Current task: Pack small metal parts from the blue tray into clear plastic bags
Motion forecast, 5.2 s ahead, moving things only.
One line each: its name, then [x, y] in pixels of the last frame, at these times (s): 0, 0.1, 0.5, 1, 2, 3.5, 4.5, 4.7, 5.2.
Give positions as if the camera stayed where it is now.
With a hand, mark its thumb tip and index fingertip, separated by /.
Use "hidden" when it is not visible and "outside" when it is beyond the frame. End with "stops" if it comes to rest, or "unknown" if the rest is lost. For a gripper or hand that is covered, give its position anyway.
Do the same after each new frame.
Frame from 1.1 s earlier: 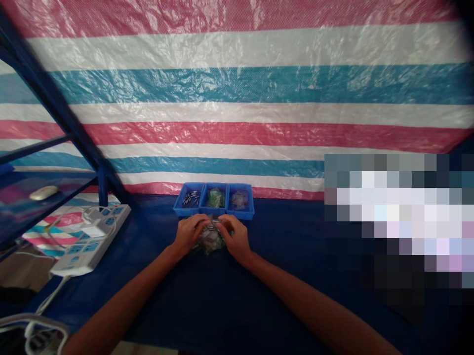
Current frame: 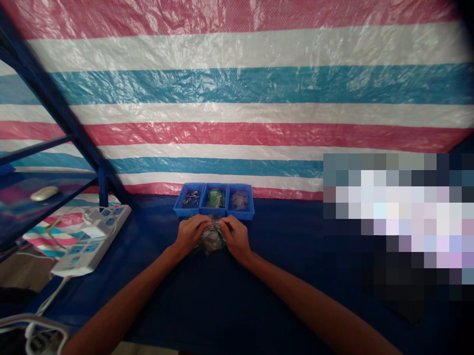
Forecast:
left hand: [209, 224]/[211, 224] [209, 223]/[211, 223] [207, 221]/[208, 223] [210, 225]/[208, 225] [204, 221]/[207, 216] [208, 224]/[210, 219] [197, 208]/[198, 204] [204, 217]/[206, 215] [209, 219]/[210, 217]

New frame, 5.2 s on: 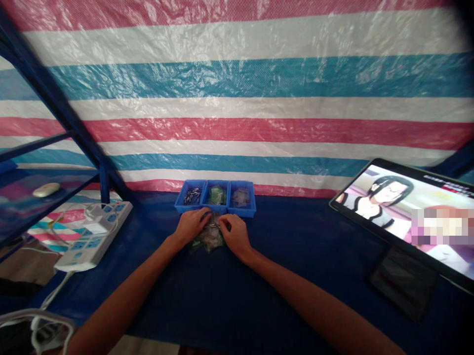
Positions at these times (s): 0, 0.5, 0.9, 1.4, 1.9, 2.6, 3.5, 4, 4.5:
left hand: [210, 216]/[211, 213] [211, 216]/[211, 214] [212, 217]/[211, 214] [209, 214]/[208, 212] [208, 219]/[208, 218] [210, 221]/[212, 215] [209, 221]/[213, 220] stops

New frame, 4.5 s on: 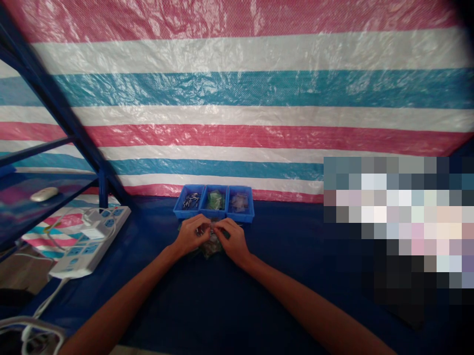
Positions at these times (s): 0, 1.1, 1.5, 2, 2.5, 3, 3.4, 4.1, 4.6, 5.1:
left hand: [208, 229]/[211, 228] [208, 225]/[208, 214] [209, 222]/[205, 220] [210, 226]/[213, 222] [209, 223]/[210, 222] [210, 223]/[208, 221] [210, 224]/[211, 223] stops

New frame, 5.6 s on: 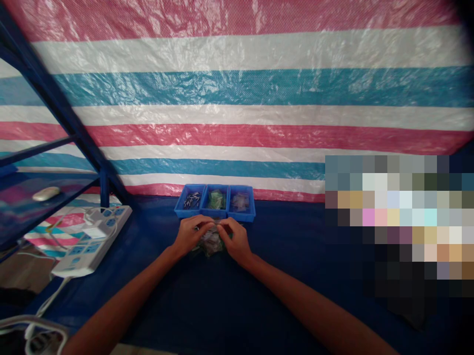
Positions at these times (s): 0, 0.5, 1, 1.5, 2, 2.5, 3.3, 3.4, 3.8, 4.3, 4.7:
small clear plastic bag: [215, 230] [215, 230] [215, 231] [215, 224] [214, 227] [215, 227] [215, 223] [215, 224] [217, 227] [216, 218] [242, 200]
left hand: [212, 225]/[213, 225] [213, 227]/[214, 226] [213, 227]/[215, 224] [212, 222]/[211, 211] [209, 221]/[212, 225] [213, 225]/[214, 227] [208, 221]/[210, 221] [209, 221]/[209, 218] [210, 222]/[213, 219] [206, 218]/[210, 212] [206, 218]/[210, 215]
right hand: [220, 228]/[219, 230] [220, 228]/[218, 231] [220, 228]/[221, 234] [225, 226]/[221, 216] [220, 226]/[218, 227] [221, 227]/[219, 230] [227, 225]/[222, 217] [224, 227]/[221, 218] [223, 225]/[219, 228] [226, 216]/[223, 219] [248, 196]/[249, 195]

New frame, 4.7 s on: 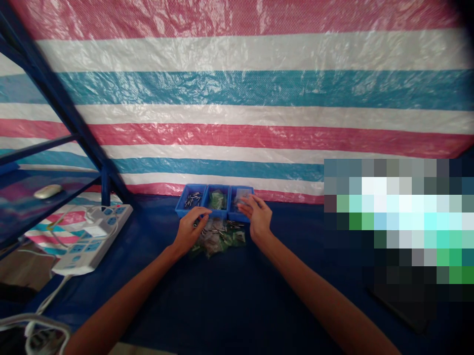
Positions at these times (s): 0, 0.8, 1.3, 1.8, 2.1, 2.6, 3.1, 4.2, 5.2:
left hand: [208, 218]/[212, 215] [209, 222]/[214, 218] [210, 227]/[214, 224] [211, 231]/[215, 229] [211, 231]/[215, 230] [209, 225]/[212, 224] [209, 226]/[213, 224] [206, 225]/[207, 229] [206, 222]/[208, 223]
right hand: [249, 197]/[250, 195] [223, 227]/[215, 225] [229, 229]/[230, 226] [226, 231]/[225, 232] [226, 231]/[224, 231] [221, 223]/[220, 224] [223, 225]/[221, 227] [220, 227]/[216, 229] [223, 225]/[216, 228]

